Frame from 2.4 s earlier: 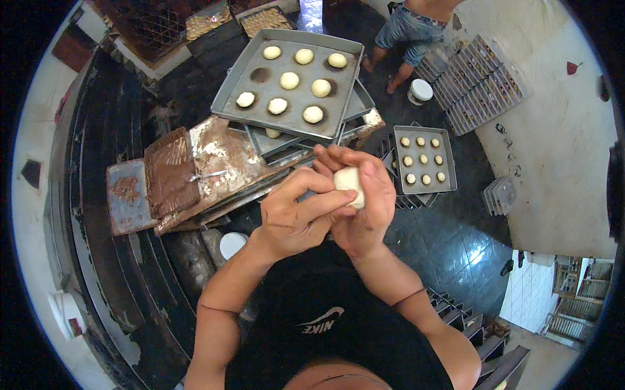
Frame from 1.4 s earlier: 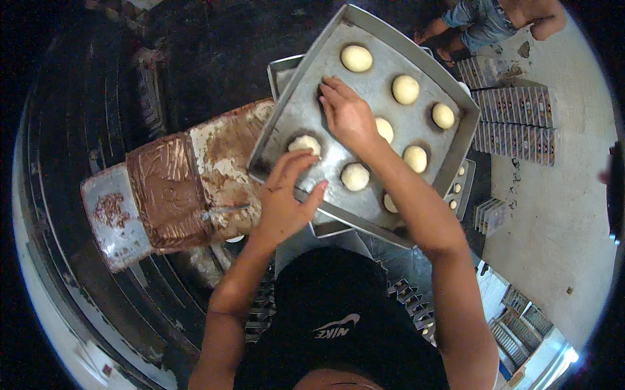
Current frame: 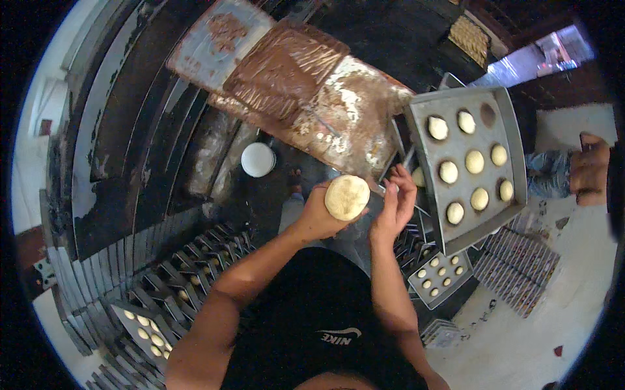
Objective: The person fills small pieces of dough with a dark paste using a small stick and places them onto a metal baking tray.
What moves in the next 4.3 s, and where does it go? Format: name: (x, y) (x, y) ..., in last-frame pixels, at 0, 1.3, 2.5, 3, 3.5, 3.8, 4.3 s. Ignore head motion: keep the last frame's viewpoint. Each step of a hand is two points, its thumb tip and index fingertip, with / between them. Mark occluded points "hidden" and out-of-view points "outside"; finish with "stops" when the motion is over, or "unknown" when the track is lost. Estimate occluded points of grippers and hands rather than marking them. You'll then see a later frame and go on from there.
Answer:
pale dough ball: (347, 197) (230, 126) (375, 200) (357, 266) (305, 283) (364, 312) (440, 327)
small metal spoon: (322, 121) (240, 91) (324, 122) stops
left hand: (365, 216)/(360, 186) (235, 114)/(226, 101) (397, 216)/(419, 180) (370, 297)/(416, 282) (305, 319)/(356, 323) (363, 355)/(411, 348) (447, 337)/(478, 342)
right hand: (379, 186)/(390, 180) (247, 92)/(246, 90) (397, 215)/(417, 202) (351, 319)/(377, 315) (296, 325)/(309, 322) (363, 355)/(377, 360) (455, 359)/(459, 361)

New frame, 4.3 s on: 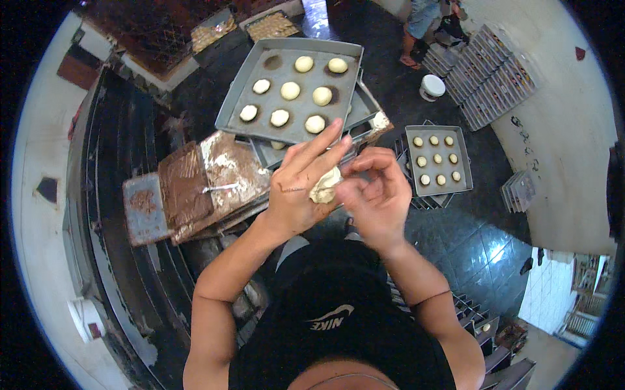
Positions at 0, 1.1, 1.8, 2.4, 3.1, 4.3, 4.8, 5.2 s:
pale dough ball: (325, 185) (282, 176) (344, 111) (297, 78) (271, 62) stops
pale dough ball: (304, 64) (304, 64) (304, 64) (304, 64) (287, 76) (186, 259) (179, 251) (159, 229)
small metal spoon: (221, 187) (221, 187) (221, 187) (221, 187) (221, 187) (200, 194) (186, 217) (172, 215)
left hand: (340, 181)/(350, 144) (259, 198)/(254, 153) (338, 88)/(347, 80) (259, 118)/(255, 108) (259, 88)/(258, 88) (191, 254)/(184, 249) (184, 243)/(173, 241) (163, 223)/(158, 221)
right hand: (339, 182)/(354, 177) (278, 173)/(270, 147) (359, 90)/(342, 87) (266, 67)/(267, 58) (289, 76)/(294, 67) (212, 190)/(206, 188) (196, 214)/(195, 214) (184, 204)/(178, 206)

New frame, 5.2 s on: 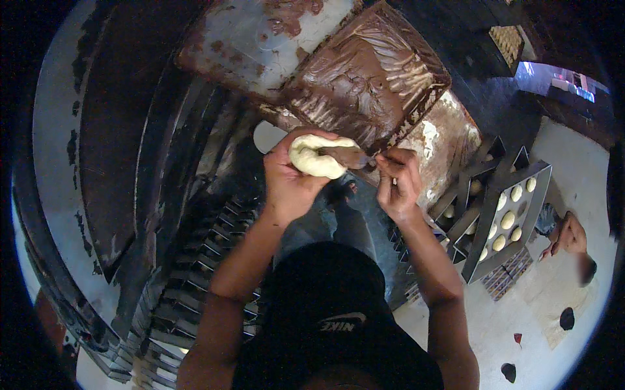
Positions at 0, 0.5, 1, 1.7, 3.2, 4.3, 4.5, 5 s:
pale dough ball: (314, 156) (277, 176) (264, 170) (302, 170) (453, 347) (450, 360) (461, 345) (500, 260)
small metal spoon: (359, 158) (372, 118) (357, 133) (343, 171) (400, 152) stops
left hand: (343, 170)/(330, 138) (303, 195)/(284, 161) (293, 184)/(274, 155) (332, 189)/(316, 152) (454, 341)/(467, 337) (446, 362)/(471, 353) (471, 354)/(481, 329) (493, 247)/(501, 235)
right hand: (384, 163)/(380, 157) (380, 142)/(374, 128) (366, 145)/(361, 138) (364, 185)/(361, 176) (444, 348)/(454, 349) (454, 355)/(458, 350) (466, 342)/(469, 338) (506, 255)/(503, 249)

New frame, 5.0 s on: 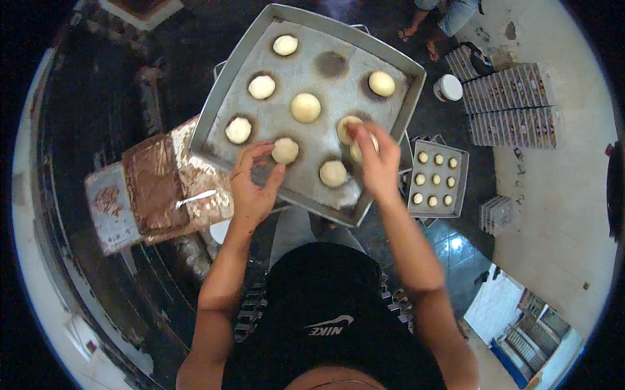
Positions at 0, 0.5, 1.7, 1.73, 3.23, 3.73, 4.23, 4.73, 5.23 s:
pale dough ball: (363, 148) hidden (332, 63) stops
pale dough ball: (381, 84) (381, 84) (186, 264) (179, 265) (175, 262) (209, 266) (205, 322) (223, 354) (344, 333)
left hand: (283, 167)/(272, 149) (278, 166)/(275, 147) (178, 259)/(168, 259) (174, 259)/(163, 260) (161, 259)/(147, 252) (218, 270)/(202, 247) (192, 344)/(209, 337) outside/(210, 372) (338, 343)/(345, 351)
right hand: (359, 132)/(354, 131) (319, 65)/(326, 44) (213, 211)/(212, 203) (210, 207)/(208, 199) (164, 249)/(163, 241) (205, 281)/(200, 277) (219, 345)/(221, 330) (225, 372)/(205, 350) (366, 343)/(349, 331)

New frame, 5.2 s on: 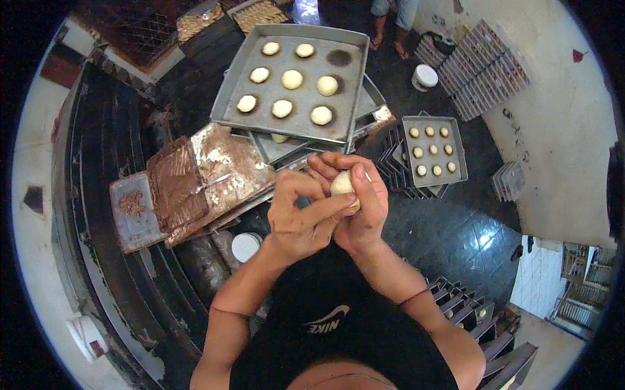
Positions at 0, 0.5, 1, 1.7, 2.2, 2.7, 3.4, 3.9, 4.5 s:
pale dough ball: (345, 189) (375, 123) (353, 84) (335, 55) stops
pale dough ball: (327, 86) (327, 86) (327, 86) (327, 86) (296, 95) (252, 194) (181, 253) (171, 257) (154, 233)
small metal spoon: (219, 183) (219, 183) (219, 183) (219, 183) (219, 183) (219, 183) (191, 192) (188, 191) (159, 222)
left hand: (341, 201)/(345, 188) (352, 111)/(341, 87) (289, 121)/(286, 106) (289, 122)/(288, 113) (280, 91)/(280, 92) (277, 191)/(262, 182) (190, 248)/(181, 245) (180, 249)/(170, 248) (162, 226)/(154, 222)
right hand: (363, 171)/(342, 162) (389, 110)/(370, 110) (325, 62)/(329, 47) (336, 44)/(338, 41) (303, 102)/(310, 91) (251, 183)/(254, 175) (199, 191)/(193, 191) (195, 196)/(191, 194) (162, 216)/(156, 216)

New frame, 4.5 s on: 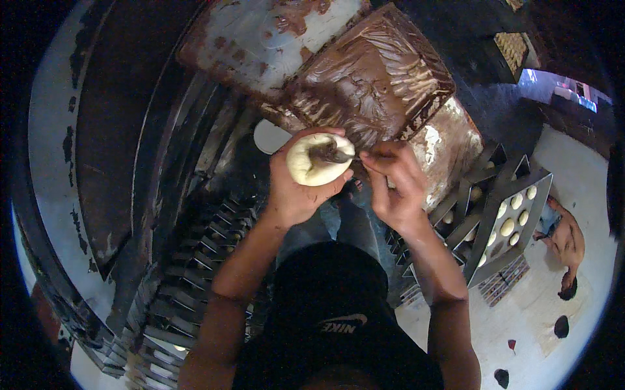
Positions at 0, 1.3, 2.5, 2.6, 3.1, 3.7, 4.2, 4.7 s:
pale dough ball: (318, 159) (468, 324) (428, 376) (437, 379) (450, 366) (473, 313) hidden hidden
small metal spoon: (346, 155) (407, 160) stops
left hand: (347, 171)/(334, 135) (460, 315)/(481, 312) (427, 376)/(446, 367) (432, 381)/(450, 373) (446, 365)/(460, 363) (476, 314)/(488, 295) (484, 255)/(492, 247) (502, 252)/(502, 237)
right hand: (368, 167)/(366, 159) (465, 323)/(474, 325) (439, 374)/(450, 361) (441, 379)/(453, 370) (456, 361)/(460, 356) (481, 309)/(482, 302) (499, 240)/(506, 238) (497, 240)/(502, 237)

